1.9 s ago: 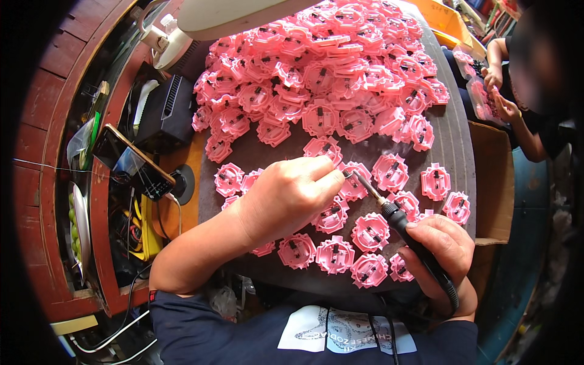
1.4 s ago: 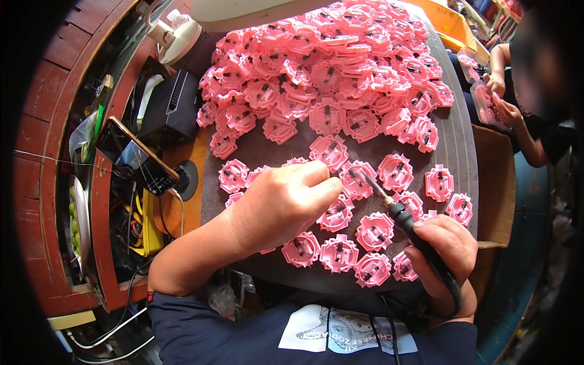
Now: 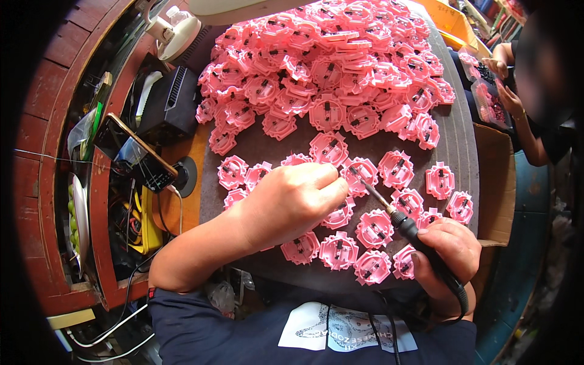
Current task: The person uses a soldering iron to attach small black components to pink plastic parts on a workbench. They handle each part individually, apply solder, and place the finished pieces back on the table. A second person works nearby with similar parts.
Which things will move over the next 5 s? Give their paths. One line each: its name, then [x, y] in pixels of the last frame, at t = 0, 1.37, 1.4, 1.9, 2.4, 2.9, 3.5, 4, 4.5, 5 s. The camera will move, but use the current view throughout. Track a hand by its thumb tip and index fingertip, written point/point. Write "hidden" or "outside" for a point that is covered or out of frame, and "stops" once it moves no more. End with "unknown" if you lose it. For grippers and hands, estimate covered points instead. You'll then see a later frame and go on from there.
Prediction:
black soldering iron: [412, 234] [388, 201] [387, 201] [389, 200] [381, 201] [376, 205] [388, 206] [385, 212] [383, 212] [398, 213]
thin solder wire: hidden [329, 154] [329, 153] [328, 152] [321, 152] [322, 154] [320, 152] [327, 160] [328, 160] [288, 151]
left hand: [329, 198]/[333, 191] [310, 171]/[317, 161] [310, 170]/[317, 161] [309, 169]/[314, 161] [300, 168]/[306, 161] [301, 168]/[307, 160] [301, 168]/[305, 161] [310, 176]/[314, 168] [310, 176]/[314, 168] [271, 165]/[271, 159]
right hand: [411, 252]/[423, 233] [377, 228]/[393, 200] [377, 228]/[393, 200] [381, 228]/[396, 199] [381, 235]/[387, 203] [375, 235]/[380, 201] [389, 237]/[394, 206] [388, 239]/[392, 211] [389, 238]/[390, 209] [395, 250]/[405, 219]

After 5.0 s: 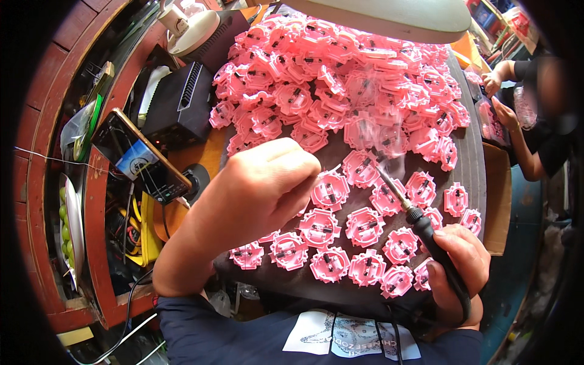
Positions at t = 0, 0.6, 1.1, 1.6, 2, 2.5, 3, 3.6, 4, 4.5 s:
black soldering iron: [426, 233] [389, 236] [387, 237] [390, 234] [381, 236] [378, 239] [392, 245] [386, 248] stops
thin solder wire: [327, 170] [323, 188] [325, 188] [314, 187] [317, 187] [317, 187] [322, 196] stops
left hand: [305, 183]/[311, 179] [307, 205]/[310, 199] [308, 203]/[313, 196] [298, 203]/[303, 192] [300, 204]/[302, 196] [305, 204]/[304, 197] [305, 210]/[309, 205] [302, 214]/[306, 209] [305, 211]/[307, 207] [306, 210]/[308, 205]
right hand: [422, 265]/[434, 238] [390, 266]/[396, 237] [390, 264]/[393, 237] [389, 265]/[398, 234] [382, 265]/[386, 238] [379, 265]/[383, 239] [394, 269]/[400, 243] [390, 270]/[392, 247] stops

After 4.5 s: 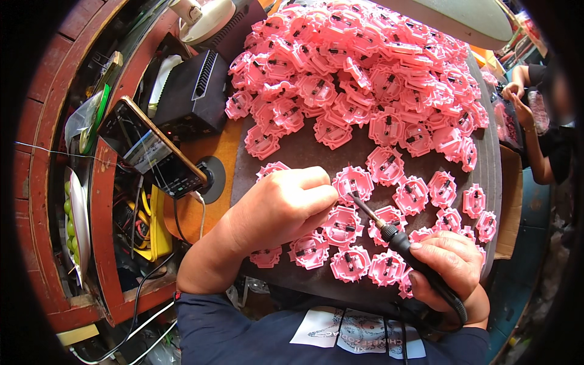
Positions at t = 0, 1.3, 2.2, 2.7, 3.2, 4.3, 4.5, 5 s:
black soldering iron: [404, 246] [429, 279] [425, 279] [425, 278] [433, 280] [428, 287] [429, 288] [437, 284]
thin solder wire: [343, 193] [376, 227] [375, 227] [376, 225] [372, 238] [376, 237] [376, 238] [387, 234]
left hand: [326, 207]/[329, 202] [350, 248]/[363, 239] [349, 245]/[362, 235] [351, 240]/[364, 233] [353, 253]/[362, 247] [353, 255]/[364, 247] [353, 254]/[364, 247] [363, 252]/[377, 245]
right hand: [406, 271]/[410, 248] [425, 301]/[437, 282] [422, 300]/[433, 282] [421, 301]/[433, 281] [429, 304]/[443, 281] [425, 308]/[435, 288] [426, 310]/[437, 288] [431, 308]/[447, 286]

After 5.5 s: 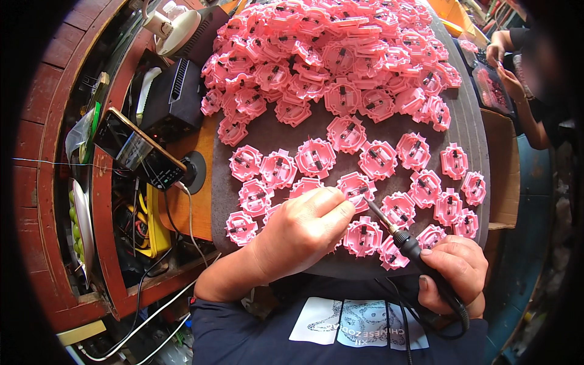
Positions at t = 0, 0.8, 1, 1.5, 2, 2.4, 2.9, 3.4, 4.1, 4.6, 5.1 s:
black soldering iron: [415, 253] [424, 254] [435, 263] [418, 288] [382, 281] [365, 264] [366, 260] [366, 260] [364, 260] [364, 253] [358, 249]
thin solder wire: [360, 202] [348, 219] [339, 231] [325, 245] [303, 232] [308, 213] [308, 213] [309, 213] [308, 209] [299, 202] [302, 200]
left hand: [341, 220]/[350, 209] [334, 231]/[339, 223] [328, 241]/[331, 234] [313, 252]/[319, 249] [292, 243]/[292, 235] [299, 228]/[300, 219] [298, 228]/[298, 219] [299, 226]/[299, 218] [296, 223]/[297, 215] [288, 215]/[286, 208] [290, 215]/[292, 207]
right hand: [416, 278]/[424, 254] [422, 280]/[436, 255] [432, 289]/[445, 265] [414, 309]/[426, 294] [381, 304]/[388, 286] [369, 289]/[371, 266] [369, 285]/[373, 262] [369, 285]/[374, 262] [367, 284]/[372, 263] [366, 281]/[371, 256] [361, 277]/[364, 251]

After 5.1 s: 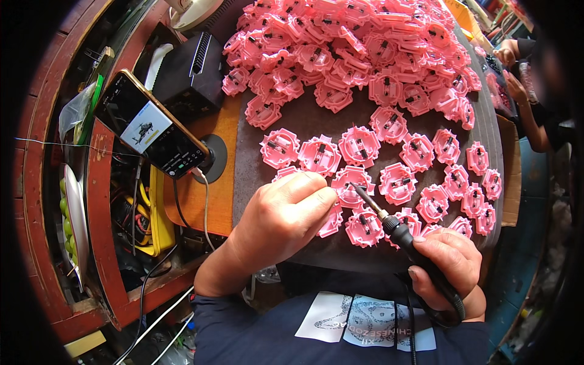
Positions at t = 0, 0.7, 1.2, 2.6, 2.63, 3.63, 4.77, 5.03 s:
black soldering iron: [405, 239] [411, 239] [405, 248] [385, 260] [385, 260] [384, 265] [374, 264] [373, 263]
thin solder wire: [342, 190] [339, 190] [340, 200] [318, 214] [319, 214] [313, 218] [311, 212] [308, 216]
left hand: [327, 206]/[333, 197] [323, 205]/[327, 195] [321, 216]/[330, 206] [305, 228]/[309, 219] [305, 228]/[309, 219] [299, 232]/[302, 223] [300, 227]/[304, 217] [300, 229]/[298, 219]
right hand: [404, 269]/[415, 241] [408, 269]/[421, 242] [407, 276]/[415, 250] [388, 286]/[392, 264] [388, 286]/[393, 264] [388, 291]/[392, 268] [376, 286]/[378, 267] [377, 286]/[378, 267]

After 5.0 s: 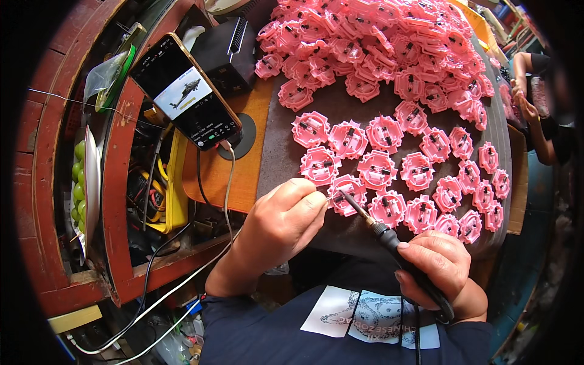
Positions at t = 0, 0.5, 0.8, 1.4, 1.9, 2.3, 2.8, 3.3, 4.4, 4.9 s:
black soldering iron: [394, 244] [410, 249] [407, 250] [404, 248] [412, 247] [400, 249] [364, 244] [384, 226] [377, 227] [396, 227]
thin solder wire: [333, 196] [344, 201] [344, 203] [343, 202] [339, 209] [299, 201] [300, 201] [309, 176] [319, 174] [299, 174]
left hand: [323, 209]/[324, 198] [330, 217]/[337, 207] [330, 219]/[337, 208] [330, 218]/[337, 208] [323, 222]/[329, 211] [289, 209]/[291, 201] [289, 212]/[291, 204] [296, 193]/[295, 180] [307, 189]/[307, 177] [287, 181]/[287, 175]
right hand: [395, 269]/[400, 246] [409, 275]/[418, 251] [407, 275]/[415, 251] [406, 273]/[411, 250] [410, 274]/[421, 250] [399, 278]/[407, 253] [367, 273]/[368, 246] [386, 258]/[391, 228] [382, 255]/[385, 231] [398, 256]/[406, 229]

